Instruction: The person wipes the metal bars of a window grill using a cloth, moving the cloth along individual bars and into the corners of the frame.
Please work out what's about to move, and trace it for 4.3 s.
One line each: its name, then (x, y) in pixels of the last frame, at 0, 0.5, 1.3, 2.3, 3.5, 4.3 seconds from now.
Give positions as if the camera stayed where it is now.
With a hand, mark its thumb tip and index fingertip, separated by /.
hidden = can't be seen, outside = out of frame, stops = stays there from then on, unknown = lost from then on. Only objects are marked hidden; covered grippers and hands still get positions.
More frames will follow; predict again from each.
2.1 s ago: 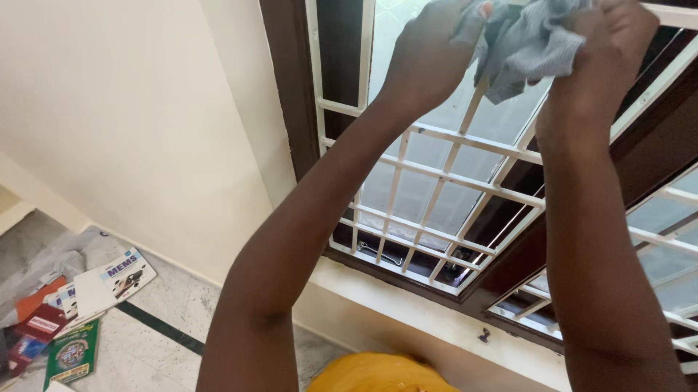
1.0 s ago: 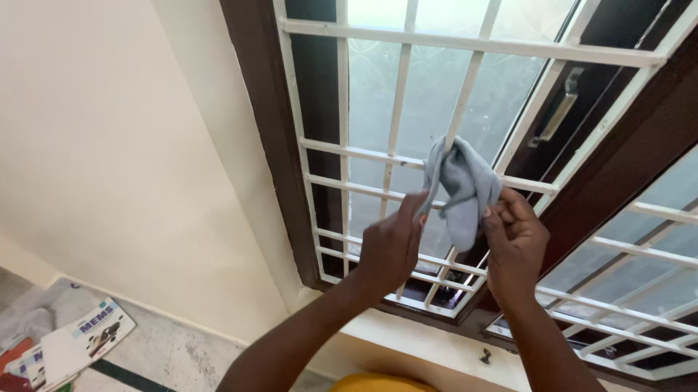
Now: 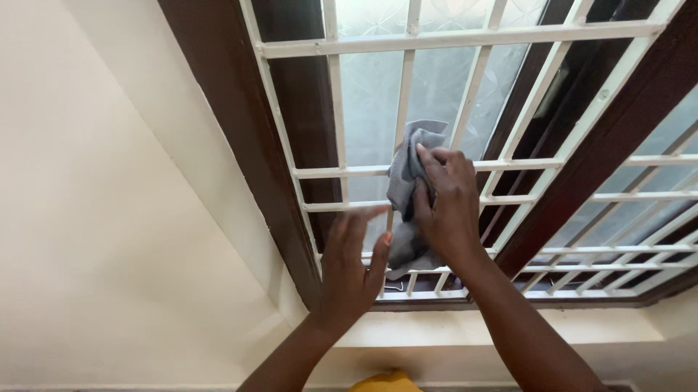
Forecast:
grey cleaning cloth: (412, 191) (423, 205) (414, 165) (407, 153) (367, 167) (340, 110)
left hand: (385, 235)/(384, 210) (386, 153)/(386, 116) (405, 182)/(390, 158) (403, 183)/(400, 164) (312, 123)/(320, 107) (322, 109)/(312, 104)
right hand: (420, 185)/(424, 140) (414, 166)/(401, 109) (409, 201)/(429, 159) (427, 207)/(412, 178) (419, 177)/(407, 153) (348, 160)/(367, 104)

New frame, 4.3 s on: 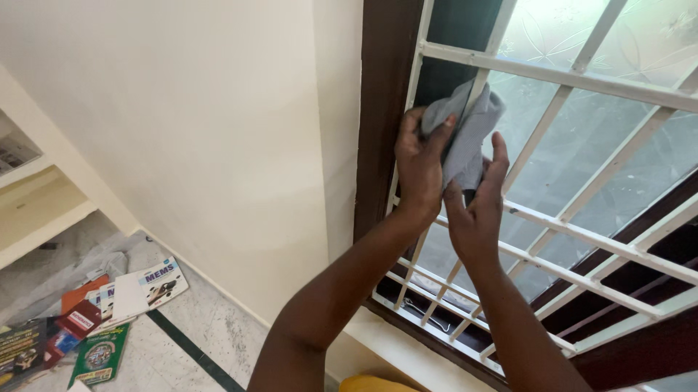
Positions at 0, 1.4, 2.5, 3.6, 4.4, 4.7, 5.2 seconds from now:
grey cleaning cloth: (467, 128) (441, 179) (534, 255) (607, 223) outside (649, 235) (470, 165)
left hand: (451, 122)/(445, 115) (438, 178)/(429, 169) (424, 180)/(427, 157) (414, 184)/(412, 172) (414, 176)/(408, 164) (415, 177)/(408, 166) (403, 187)/(382, 162)
right hand: (451, 174)/(494, 133) (455, 207)/(448, 192) (522, 269)/(511, 266) (596, 251)/(594, 237) (662, 245)/(687, 246) (580, 224)/(597, 217) (445, 188)/(446, 163)

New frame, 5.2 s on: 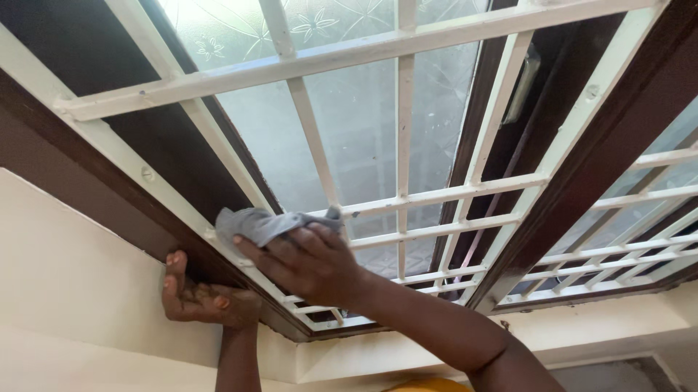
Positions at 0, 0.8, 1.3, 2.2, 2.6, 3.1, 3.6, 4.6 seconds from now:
grey cleaning cloth: (270, 224) (464, 193) (240, 251) (492, 223) (337, 273) (280, 261) (496, 297) (606, 293)
brown-framed frosted glass window shutter: (354, 142) (354, 142) (354, 142) (354, 142) (354, 142) (354, 142) (354, 142) (371, 145)
brown-framed frosted glass window shutter: (638, 201) (638, 201) (638, 201) (638, 201) (638, 201) (638, 201) (638, 201) outside
left hand: (217, 292)/(175, 273) (223, 284)/(200, 262) (212, 315)/(171, 287) (224, 282)/(205, 258) (230, 294)/(214, 266) (243, 300)/(221, 264) (386, 319)/(370, 299) (370, 228)/(367, 216)
right hand: (261, 266)/(238, 245) (449, 205)/(447, 198) (218, 275)/(193, 259) (479, 224)/(494, 216) (339, 287)/(327, 275) (281, 284)/(263, 272) (497, 290)/(497, 269) (616, 260)/(612, 240)

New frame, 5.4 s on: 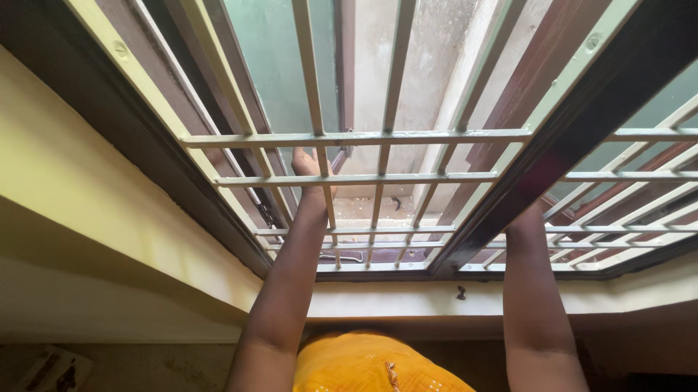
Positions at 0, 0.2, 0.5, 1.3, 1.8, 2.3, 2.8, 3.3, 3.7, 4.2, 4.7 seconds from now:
grey cleaning cloth: (525, 235) (530, 234) (538, 232) (456, 178) (263, 176) (297, 166) (340, 161) (302, 153) (372, 173) (510, 200) (348, 180)
brown-framed frosted glass window shutter: (286, 76) (277, 88) (258, 97) (182, 85) stops
brown-framed frosted glass window shutter: (643, 142) (641, 141) (433, 177) stops
left hand: (299, 139)/(304, 136) (299, 149)/(293, 145) (297, 153)/(285, 152) (328, 168)/(342, 162) (332, 185)/(331, 168) (296, 216)/(289, 201) (313, 174)/(310, 162) (262, 177)/(259, 164) (338, 199)/(341, 191) (467, 230)/(477, 214) (292, 193)/(299, 183)
right hand: (510, 167)/(503, 164) (530, 182)/(520, 176) (531, 240)/(545, 228) (424, 176)/(446, 168) (266, 192)/(236, 180) (309, 178)/(287, 165) (373, 176)/(372, 172) (304, 175)/(298, 158) (380, 203)/(367, 187) (503, 229)/(509, 216) (327, 192)/(330, 185)

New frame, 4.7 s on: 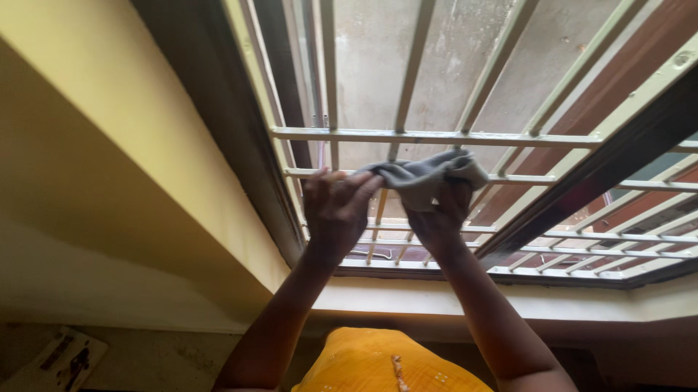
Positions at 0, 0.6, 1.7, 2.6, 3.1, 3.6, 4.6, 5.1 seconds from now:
grey cleaning cloth: (425, 177) (393, 172) (474, 182) (425, 180) (566, 206) (515, 212) (428, 239) (348, 239)
left hand: (372, 188)/(381, 178) (365, 181)/(362, 170) (427, 197)/(438, 180) (393, 196)/(403, 182) (542, 219)/(547, 197) (486, 227)/(489, 210) (400, 254)/(406, 241) (309, 262)/(311, 251)
right hand: (399, 189)/(406, 182) (387, 191)/(389, 183) (455, 192)/(487, 181) (416, 188)/(420, 178) (554, 220)/(577, 212) (495, 237)/(520, 214) (433, 255)/(428, 244) (358, 250)/(357, 246)

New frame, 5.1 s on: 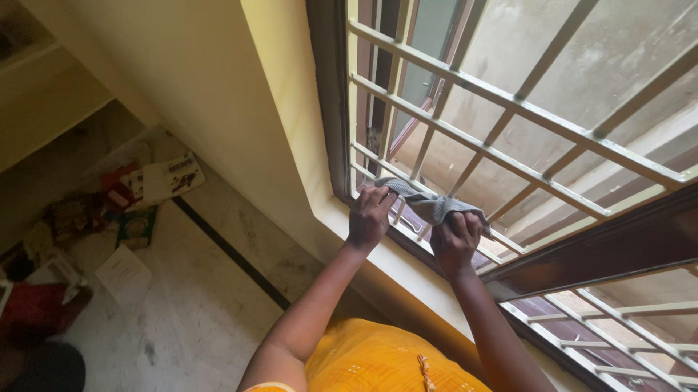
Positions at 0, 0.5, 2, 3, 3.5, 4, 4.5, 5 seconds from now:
grey cleaning cloth: (434, 206) (389, 170) (403, 186) (375, 163) (361, 156) (393, 174) (453, 205) (502, 261)
left hand: (388, 203)/(395, 194) (372, 170)/(371, 160) (383, 198)/(385, 192) (227, 190)/(215, 188) (263, 190)/(245, 170) (388, 210)/(389, 175) (432, 214)/(439, 188) (481, 298)/(486, 268)
right hand: (436, 220)/(438, 217) (395, 194)/(395, 188) (397, 201)/(402, 197) (384, 162)/(384, 167) (375, 166)/(370, 166) (400, 175)/(400, 167) (458, 215)/(454, 204) (519, 267)/(514, 259)

